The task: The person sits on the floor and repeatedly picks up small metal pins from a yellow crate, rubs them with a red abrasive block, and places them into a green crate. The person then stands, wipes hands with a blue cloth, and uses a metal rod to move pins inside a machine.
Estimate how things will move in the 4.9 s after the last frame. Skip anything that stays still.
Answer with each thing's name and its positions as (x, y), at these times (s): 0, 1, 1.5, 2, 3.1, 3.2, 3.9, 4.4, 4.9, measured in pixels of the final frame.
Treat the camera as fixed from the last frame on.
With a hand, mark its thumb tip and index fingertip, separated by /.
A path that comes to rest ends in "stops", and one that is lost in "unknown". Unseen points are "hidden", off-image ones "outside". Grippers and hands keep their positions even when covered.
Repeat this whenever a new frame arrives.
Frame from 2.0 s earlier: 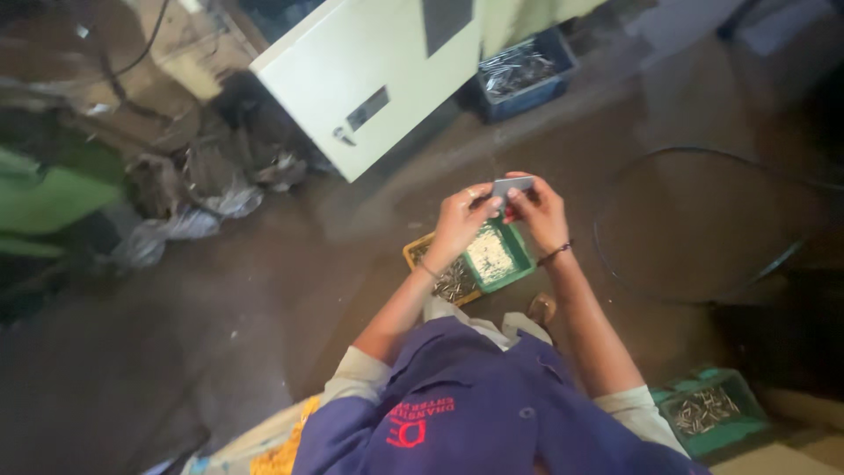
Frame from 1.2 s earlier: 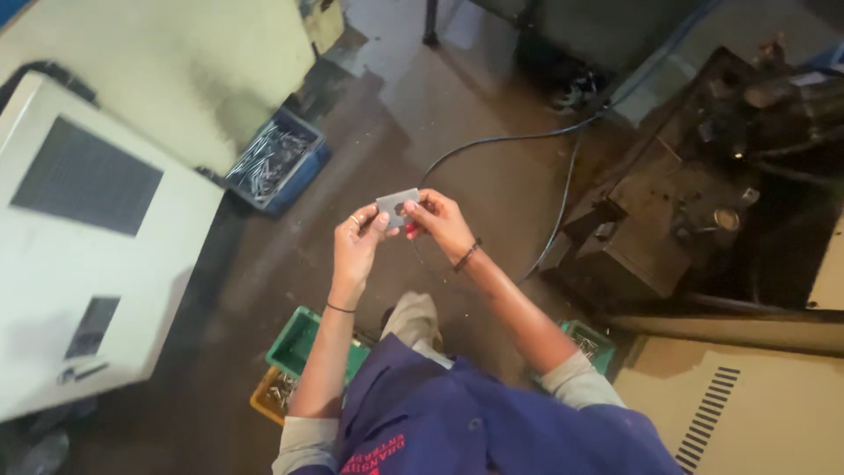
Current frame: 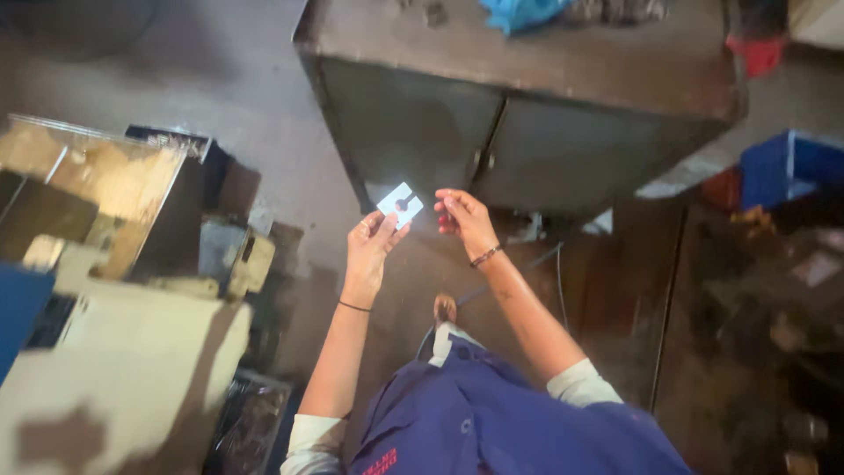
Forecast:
slotted metal gauge plate: (400, 205) (466, 50) (466, 50) (466, 50) hidden hidden hidden hidden hidden
blue cloth: (522, 12) outside outside (408, 20) (211, 306) (217, 339) (97, 445) (76, 473) outside
left hand: (393, 209)/(394, 211) (443, 65)/(444, 56) (425, 33)/(426, 29) (414, 54)/(404, 37) (273, 323)/(241, 331) (250, 349)/(200, 375) outside (125, 441)/(117, 435) (100, 471)/outside
right hand: (445, 194)/(435, 191) (509, 27)/outside outside (404, 40)/(396, 27) (202, 279)/(205, 316) (208, 322)/(213, 353) (177, 431)/(158, 457) (122, 467)/outside outside

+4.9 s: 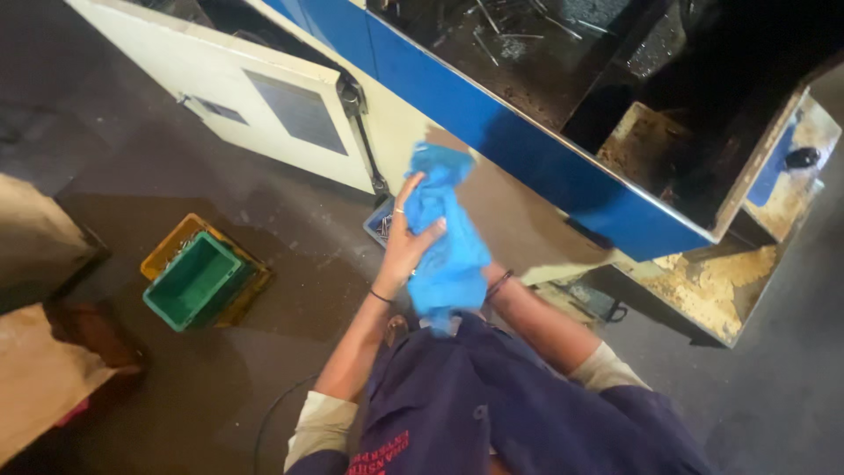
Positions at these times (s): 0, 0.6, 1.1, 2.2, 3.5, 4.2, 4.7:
blue cloth: (442, 237) (438, 189) (511, 189) (473, 212) (460, 223) (468, 145) (467, 131)
left hand: (441, 222)/(420, 185) (388, 136)/(424, 126) (507, 245)/(513, 196) (466, 170)/(460, 178) (458, 272)/(477, 248) (462, 165)/(476, 150) (450, 174)/(472, 150)
right hand: (427, 235)/(421, 199) (426, 239)/(426, 212) (515, 196)/(510, 176) (473, 199)/(455, 182) (460, 229)/(478, 199) (444, 184)/(496, 154) (492, 149)/(538, 122)

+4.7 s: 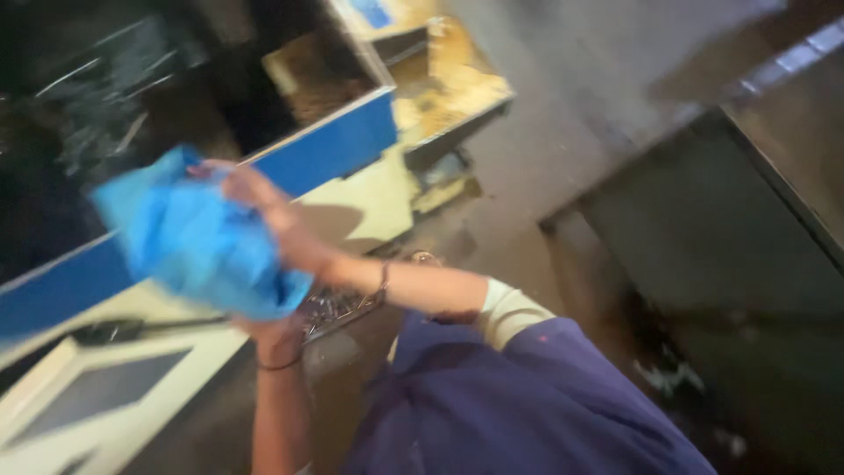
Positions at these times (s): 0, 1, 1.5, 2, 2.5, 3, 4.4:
blue cloth: (200, 240) (136, 369) (121, 394) (119, 397) (113, 366) (203, 201) (148, 237)
long thin metal rod: hidden hidden hidden hidden hidden (169, 73) (201, 72)
left hand: (243, 272)/(235, 234) (134, 381)/(92, 392) (108, 405)/(66, 422) (110, 406)/(72, 425) (109, 372)/(74, 387) (148, 195)/(144, 174) (102, 206)/(91, 210)

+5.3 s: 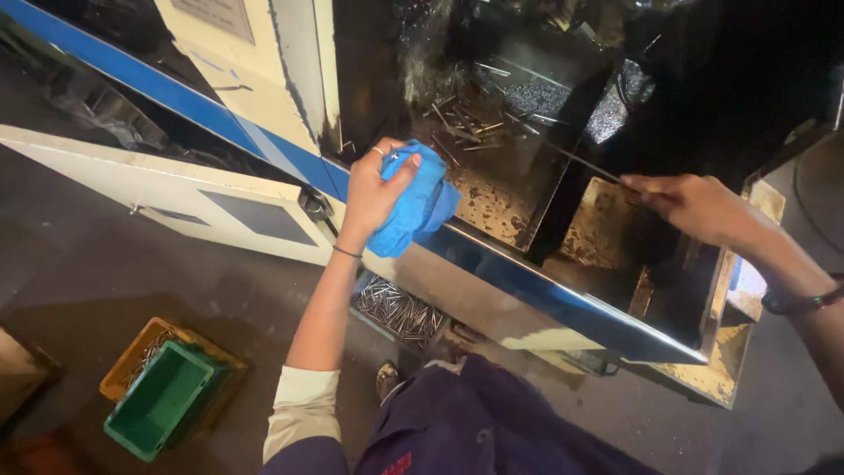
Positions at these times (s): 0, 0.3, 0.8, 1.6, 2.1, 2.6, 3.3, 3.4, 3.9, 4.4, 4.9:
blue cloth: (413, 198) (412, 198) (410, 198) (380, 222) (380, 218) stops
long thin metal rod: (600, 172) (555, 169) (560, 171) (558, 124) (573, 119) (620, 115) (615, 106) (579, 94) (694, 215) (624, 167) (683, 167)
bunch of small metal pins: (468, 125) (477, 130) (473, 134) (484, 142) (483, 147) stops
left hand: (418, 158)/(409, 155) (416, 159)/(407, 155) (413, 158)/(405, 154) (379, 196)/(366, 177) (390, 183)/(385, 177) (390, 178)/(385, 175) (391, 175)/(386, 172) (391, 175)/(386, 172) (387, 176)/(383, 171) stops
right hand: (634, 197)/(614, 172) (589, 197)/(559, 162) (592, 199)/(574, 170) (581, 140)/(567, 128) (601, 137)/(586, 126) (660, 134)/(644, 121) (649, 124)/(630, 109) (606, 114)/(608, 104) (721, 236)/(703, 211) (657, 187)/(662, 174) (728, 255)/(742, 272)

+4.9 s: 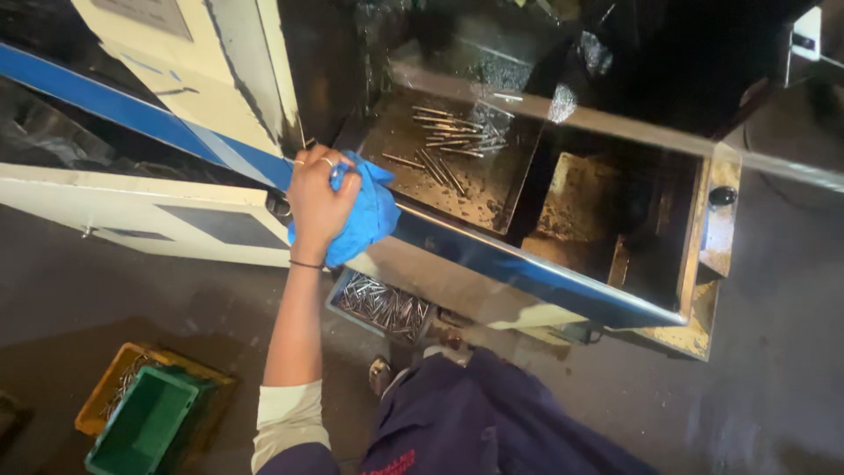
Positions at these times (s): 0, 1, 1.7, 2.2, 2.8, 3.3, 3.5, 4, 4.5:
bunch of small metal pins: (451, 137) (451, 137) (451, 137) (451, 137) (431, 147) (463, 200) stops
left hand: (354, 175)/(349, 167) (353, 180)/(349, 174) (355, 183)/(349, 177) (354, 194)/(349, 186) stops
right hand: (695, 216)/(709, 231) (648, 86)/(692, 36) (512, 136)/(506, 146) (463, 98)/(474, 89) (435, 157)/(421, 131) (467, 107)/(458, 84) (468, 131)/(464, 115) (439, 186)/(410, 178) (436, 156)/(426, 152)

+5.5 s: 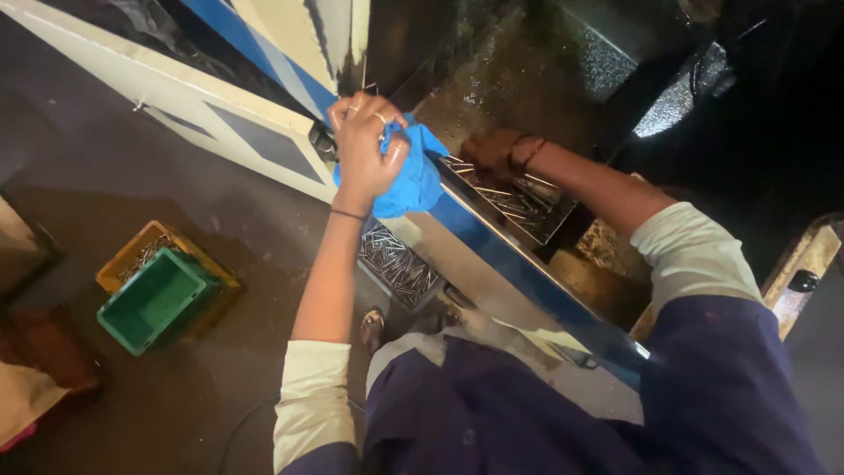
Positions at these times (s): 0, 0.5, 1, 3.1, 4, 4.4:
blue cloth: (406, 172) (419, 174) (440, 181) (445, 171) (424, 172) (413, 177)
bunch of small metal pins: (504, 193) (514, 194) (522, 198) (394, 302) hidden hidden
left hand: (403, 138)/(400, 129) (421, 148)/(418, 130) (451, 149)/(447, 132) (453, 139)/(450, 118) (419, 151)/(424, 134) (405, 149)/(402, 142)
right hand: (473, 184)/(455, 156) (448, 160)/(457, 153) (470, 162)/(479, 154) (410, 302)/(414, 281) (545, 183)/(509, 152) (516, 225)/(482, 186)

